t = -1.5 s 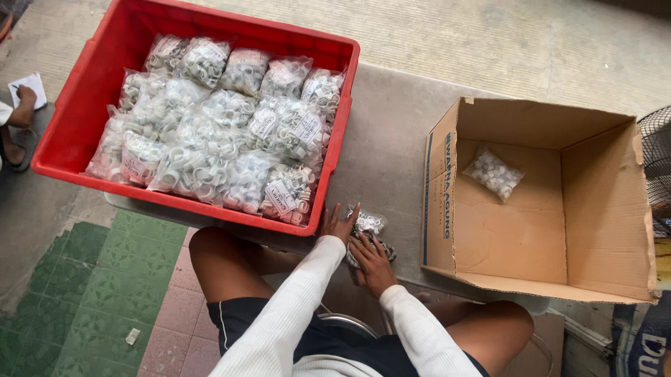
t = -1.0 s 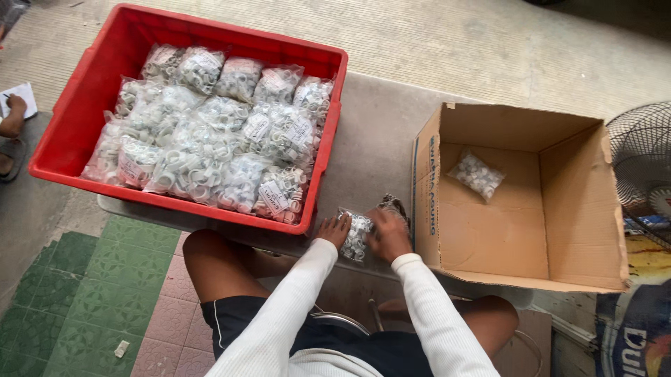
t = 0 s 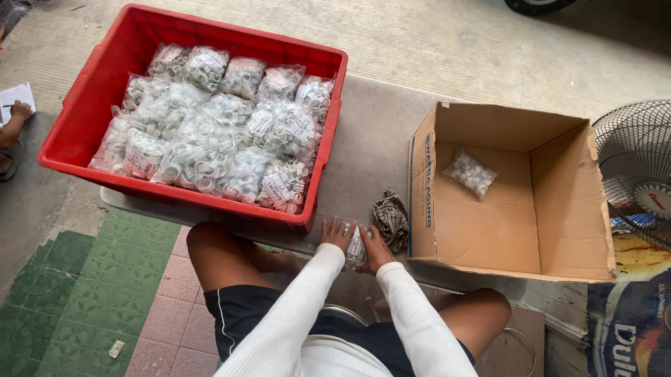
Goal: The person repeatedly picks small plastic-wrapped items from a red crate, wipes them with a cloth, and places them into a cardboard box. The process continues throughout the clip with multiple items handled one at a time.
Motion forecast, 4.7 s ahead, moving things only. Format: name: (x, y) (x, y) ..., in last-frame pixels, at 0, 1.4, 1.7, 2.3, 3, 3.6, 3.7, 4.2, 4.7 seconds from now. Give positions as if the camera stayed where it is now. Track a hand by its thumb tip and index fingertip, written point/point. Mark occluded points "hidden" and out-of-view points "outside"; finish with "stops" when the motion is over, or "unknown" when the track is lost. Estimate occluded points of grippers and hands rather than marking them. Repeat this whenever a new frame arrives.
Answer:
clear labelled bag of white plastic clips: (355, 247) (280, 179) stops
small clear bag of white plastic parts: (470, 173) (470, 173) (470, 173) (470, 173) (469, 175) (439, 189) (440, 196) (458, 209) (445, 170)
left hand: (344, 254)/(356, 221) (261, 172)/(273, 154) (312, 170)/(319, 154) (447, 183)/(447, 179) (446, 161)/(450, 147) (444, 197)/(440, 201) (443, 204)/(441, 204) (463, 209)/(462, 184) (438, 200)/(437, 148)
right hand: (356, 271)/(360, 224) (293, 192)/(288, 157) (313, 205)/(322, 157) (456, 186)/(465, 173) (466, 182)/(497, 157) (465, 183)/(462, 172) (463, 189)/(461, 189) (460, 201)/(465, 191) (448, 166)/(450, 157)

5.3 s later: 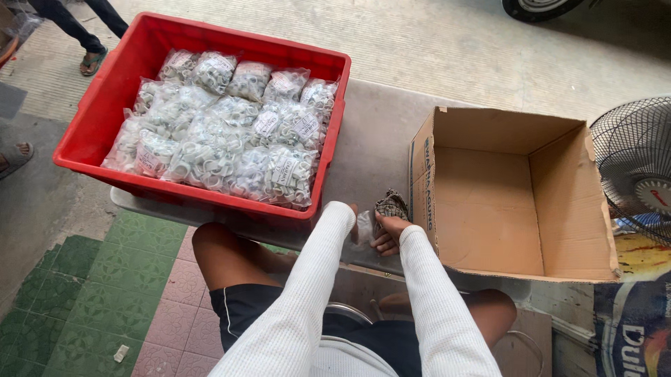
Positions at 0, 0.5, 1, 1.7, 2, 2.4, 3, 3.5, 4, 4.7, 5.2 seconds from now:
small clear bag of white plastic parts: (364, 228) (352, 226) (352, 230) (352, 236) (356, 228) (358, 226) (350, 223) (350, 222) (349, 219) (353, 225) (352, 224)
dark patterned wiping cloth: (392, 208) (386, 221) (372, 208) (372, 207) (357, 242) (356, 240) (362, 229) (365, 216) (365, 218) (363, 221) (372, 225)
left hand: (357, 218)/(358, 199) (338, 219)/(336, 218) (341, 225)/(348, 208) (339, 228)/(347, 212) (335, 231)/(345, 212) (338, 229)/(345, 212) (344, 228)/(353, 211) (343, 225)/(351, 212) (343, 221)/(354, 211) (346, 222)/(355, 211) (344, 229)/(355, 210)
right hand: (376, 213)/(376, 237) (384, 245)/(382, 211) (366, 218)/(372, 190) (365, 206)/(371, 198) (355, 250)/(352, 233) (353, 255)/(347, 238) (353, 253)/(353, 232) (354, 233)/(357, 214) (356, 247)/(351, 221) (368, 241)/(368, 222) (367, 244)/(363, 220)

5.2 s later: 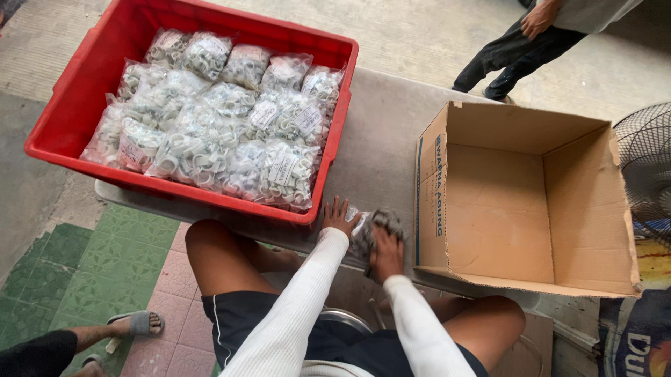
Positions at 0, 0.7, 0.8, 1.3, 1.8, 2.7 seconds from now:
dark patterned wiping cloth: (380, 228) (380, 218) (375, 220) (369, 220) (370, 209) (383, 219)
right hand: (374, 251)/(371, 226) (370, 235)/(373, 212) (365, 251)/(359, 229) (367, 254)/(359, 230) (369, 228)/(375, 211) (376, 235)/(380, 210)

